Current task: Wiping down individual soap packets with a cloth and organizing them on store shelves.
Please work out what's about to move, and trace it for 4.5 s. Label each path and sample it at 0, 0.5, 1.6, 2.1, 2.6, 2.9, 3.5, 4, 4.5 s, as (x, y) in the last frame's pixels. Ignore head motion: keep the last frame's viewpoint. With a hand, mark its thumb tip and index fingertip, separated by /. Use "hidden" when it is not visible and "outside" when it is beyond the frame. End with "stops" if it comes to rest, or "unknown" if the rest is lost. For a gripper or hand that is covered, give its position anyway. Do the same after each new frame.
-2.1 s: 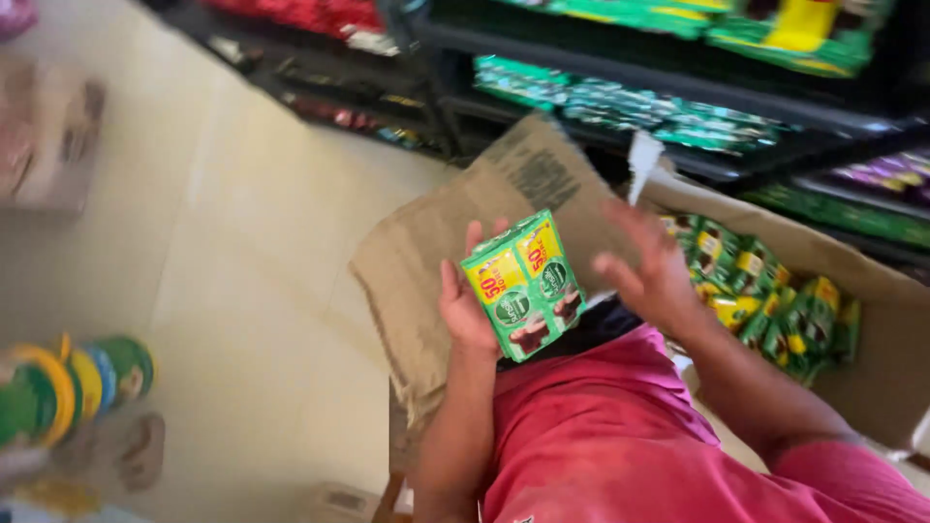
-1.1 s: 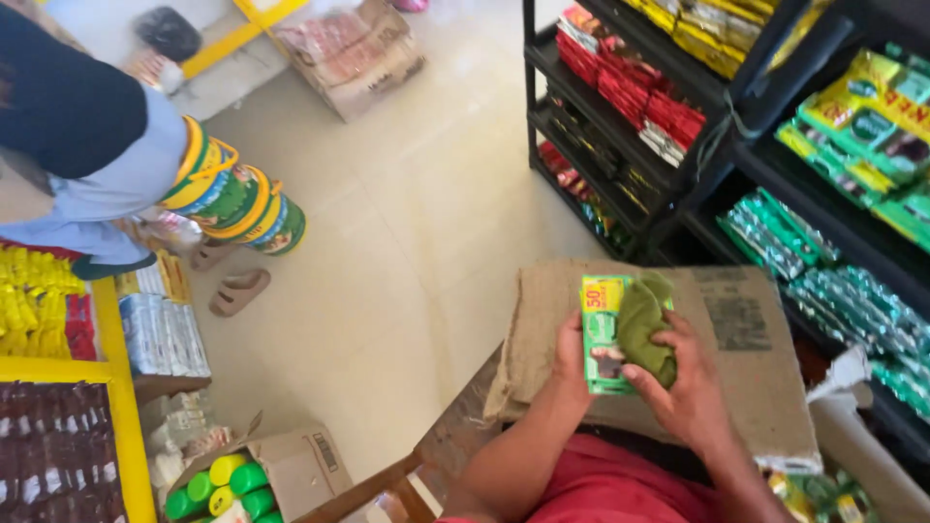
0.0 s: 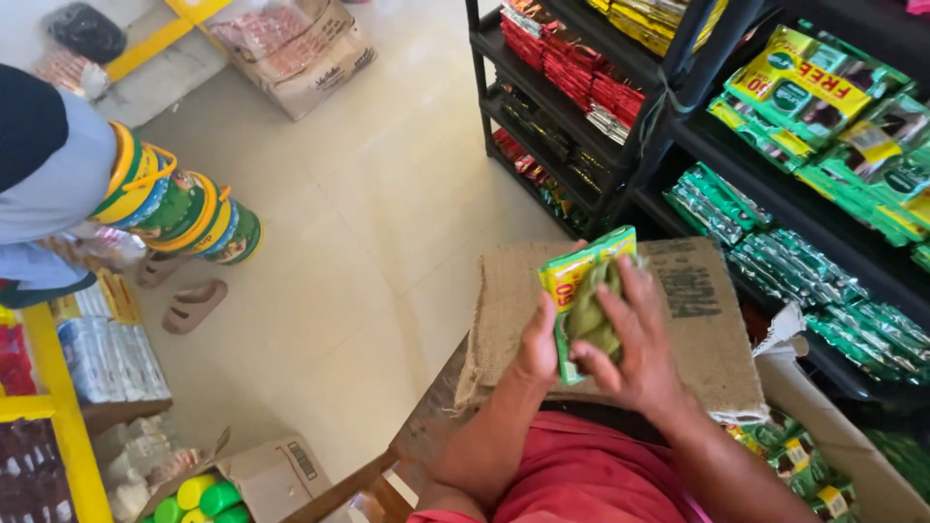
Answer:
green and yellow sachet bundle: (589, 298) (598, 298) (598, 314) (579, 299) (562, 296) (599, 351) (605, 321) (621, 306) (598, 321)
olive green cloth: (596, 308) (587, 324) (631, 318) (642, 312) (632, 321) (653, 295) (667, 367) (691, 341) (593, 355)
left hand: (538, 290)/(583, 243) (561, 300)/(593, 277) (587, 324)/(600, 251) (564, 311)/(575, 243) (545, 308)/(549, 238) (578, 350)/(592, 287) (562, 311)/(592, 297) (586, 287)/(551, 246) (533, 278)/(618, 276)
right hand: (571, 345)/(594, 286) (572, 353)/(592, 305) (617, 334)/(637, 297) (620, 328)/(645, 291) (608, 328)/(635, 298) (623, 309)/(654, 279) (698, 337)/(657, 319) (667, 356)/(688, 306) (579, 388)/(588, 337)

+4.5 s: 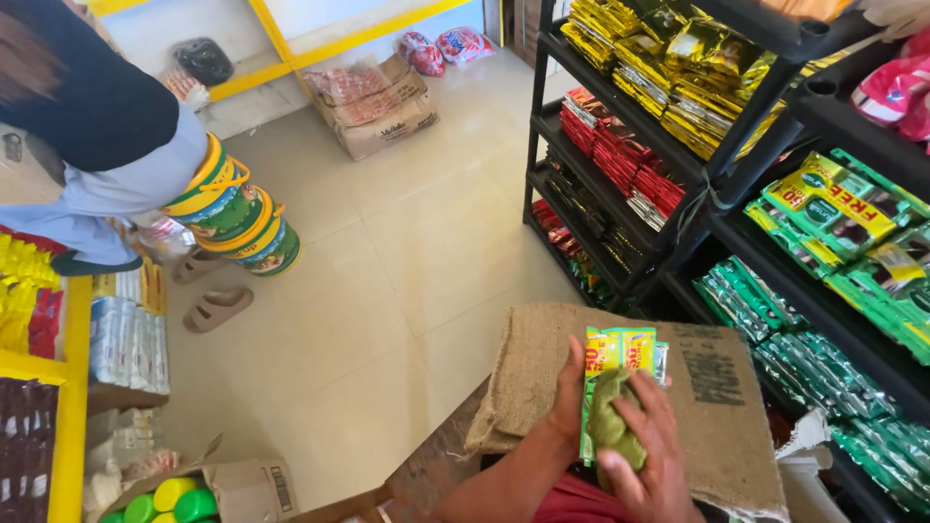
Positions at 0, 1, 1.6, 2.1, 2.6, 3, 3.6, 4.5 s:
green and yellow sachet bundle: (620, 389) (602, 402) (619, 401) (591, 379) (598, 404) (594, 379) (601, 398) (608, 395)
olive green cloth: (616, 420) (637, 392) (605, 415) (592, 415) (651, 369) (571, 409) (648, 393) (594, 400)
left hand: (565, 338)/(642, 351) (569, 340)/(629, 338) (587, 351)/(639, 345) (547, 326)/(610, 317) (553, 340)/(613, 337) (563, 346)/(597, 328) (559, 340)/(614, 331) (570, 352)/(613, 332)
right hand: (600, 451)/(613, 402) (622, 411)/(638, 374) (589, 440)/(599, 403) (577, 439)/(583, 404) (632, 380)/(651, 354) (567, 441)/(571, 405) (641, 408)/(648, 377) (585, 420)/(599, 384)

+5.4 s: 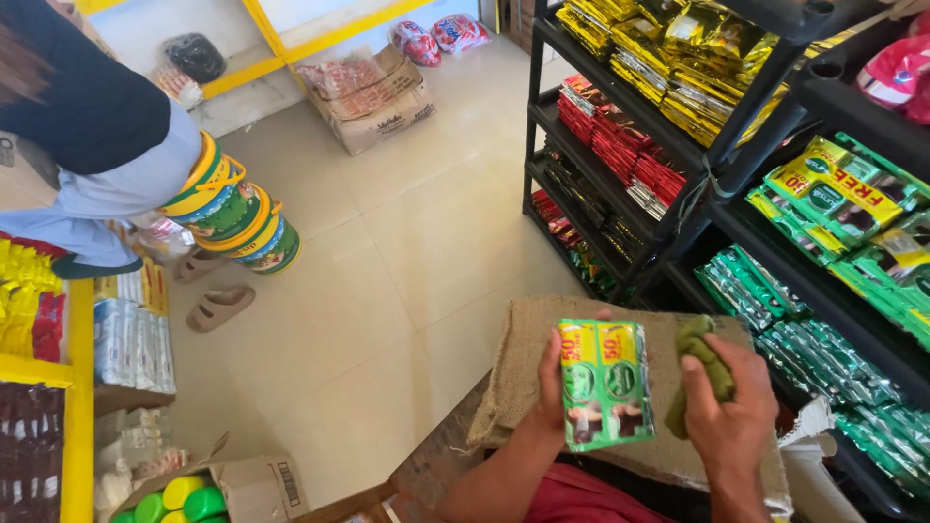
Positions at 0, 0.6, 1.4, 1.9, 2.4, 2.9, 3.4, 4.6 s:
green and yellow sachet bundle: (604, 384) (608, 383) (601, 390) (603, 401) (607, 403) (595, 390) (580, 373) (641, 378)
olive green cloth: (699, 369) (650, 374) (633, 368) (631, 374) (637, 359) (637, 378) (646, 409) (700, 412)
left hand: (556, 331)/(610, 315) (572, 337)/(620, 323) (583, 341)/(616, 322) (584, 349)/(623, 345) (603, 387)/(604, 368) (578, 337)/(615, 326) (554, 330)/(600, 318) (573, 329)/(600, 329)
right hand: (687, 365)/(706, 342) (628, 388)/(642, 354) (619, 385)/(633, 354) (616, 388)/(630, 359) (625, 367)/(637, 341) (626, 388)/(637, 364) (637, 418)/(642, 394) (681, 407)/(711, 385)

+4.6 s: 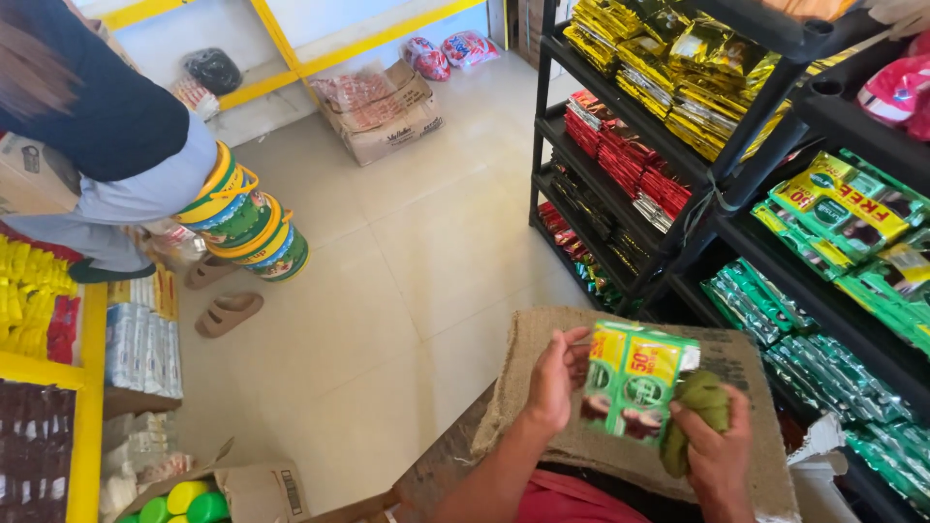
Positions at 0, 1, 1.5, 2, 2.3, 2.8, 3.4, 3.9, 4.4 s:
green and yellow sachet bundle: (636, 382) (628, 398) (629, 425) (610, 380) (616, 398) (620, 407) (604, 383) (630, 421) (620, 397)
olive green cloth: (696, 415) (620, 401) (637, 367) (633, 408) (652, 371) (661, 375) (658, 416) (676, 377) (634, 400)
left hand: (568, 335)/(595, 334) (599, 353)/(624, 376) (602, 357)/(638, 344) (566, 336)/(614, 332) (590, 374)/(619, 353) (596, 388)/(633, 371) (575, 360)/(609, 341) (614, 398)/(648, 386) (602, 375)/(629, 362)
right hand: (677, 411)/(707, 388) (608, 415)/(616, 375) (619, 408)/(621, 379) (633, 411)/(633, 386) (640, 371)/(650, 348) (652, 372)/(657, 358) (645, 417)/(663, 398) (660, 376)/(676, 351) (627, 412)/(634, 378)

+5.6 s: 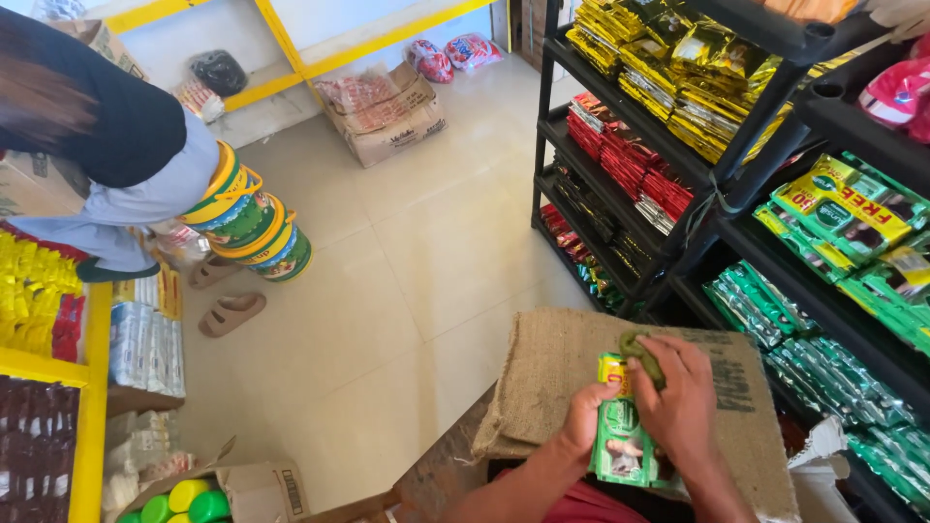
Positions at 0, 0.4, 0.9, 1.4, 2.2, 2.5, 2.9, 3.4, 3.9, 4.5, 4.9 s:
green and yellow sachet bundle: (628, 421) (612, 381) (614, 378) (621, 385) (609, 359) (614, 371) (622, 396) (585, 358) (589, 368) (589, 365) (618, 427)
olive green cloth: (642, 360) (607, 401) (601, 396) (610, 390) (585, 409) (589, 379) (588, 422) (664, 373) (600, 384) (601, 410) (650, 383)
left hand: (614, 390)/(636, 382) (588, 355)/(613, 357) (576, 340)/(611, 350) (587, 342)/(624, 341) (564, 330)/(607, 314) (574, 334)/(614, 322) (576, 358)/(620, 362) (538, 336)/(578, 298) (549, 349)/(578, 310) (555, 345)/(582, 305) (604, 385)/(639, 376)
right hand: (634, 369)/(642, 345) (599, 418)/(608, 387) (597, 433)/(601, 386) (606, 415)/(614, 373) (585, 444)/(581, 398) (583, 401)/(581, 368) (585, 450)/(580, 415) (652, 382)/(671, 353) (595, 396)/(599, 363) (591, 433)/(600, 401) (637, 396)/(656, 368)

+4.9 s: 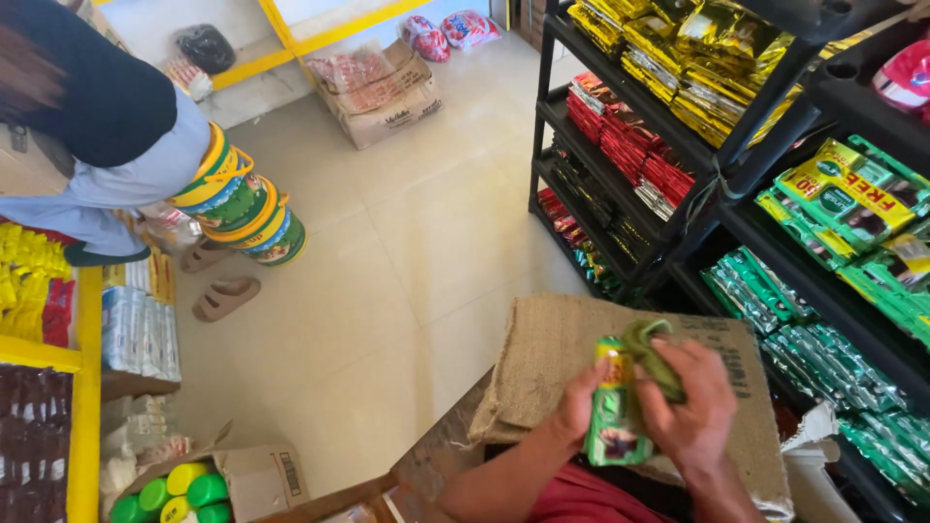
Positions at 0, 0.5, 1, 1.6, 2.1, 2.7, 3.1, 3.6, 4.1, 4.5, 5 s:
green and yellow sachet bundle: (620, 404) (621, 377) (581, 331) (615, 391) (599, 351) (610, 338) (618, 357) (634, 374) (602, 359) stops
olive green cloth: (654, 360) (630, 368) (667, 430) (684, 374) (659, 418) (621, 378) (613, 382) (611, 383) (619, 383) (629, 374) (560, 403)
left hand: (607, 363)/(643, 353) (592, 344)/(628, 310) (531, 296)/(573, 266) (579, 351)/(634, 329) (553, 314)/(602, 287) (580, 323)/(606, 280) (583, 324)/(617, 298) (605, 335)/(641, 315) (556, 324)/(598, 296) (554, 332)/(592, 297) (548, 328)/(587, 300)
right hand: (641, 373)/(661, 345) (623, 393)/(632, 356) (660, 438)/(670, 401) (680, 370)/(700, 340) (651, 424)/(668, 393) (616, 383)/(627, 349) (611, 396)/(615, 362) (612, 400)/(613, 364) (599, 389)/(606, 362) (622, 372)/(629, 348) (550, 421)/(550, 391)

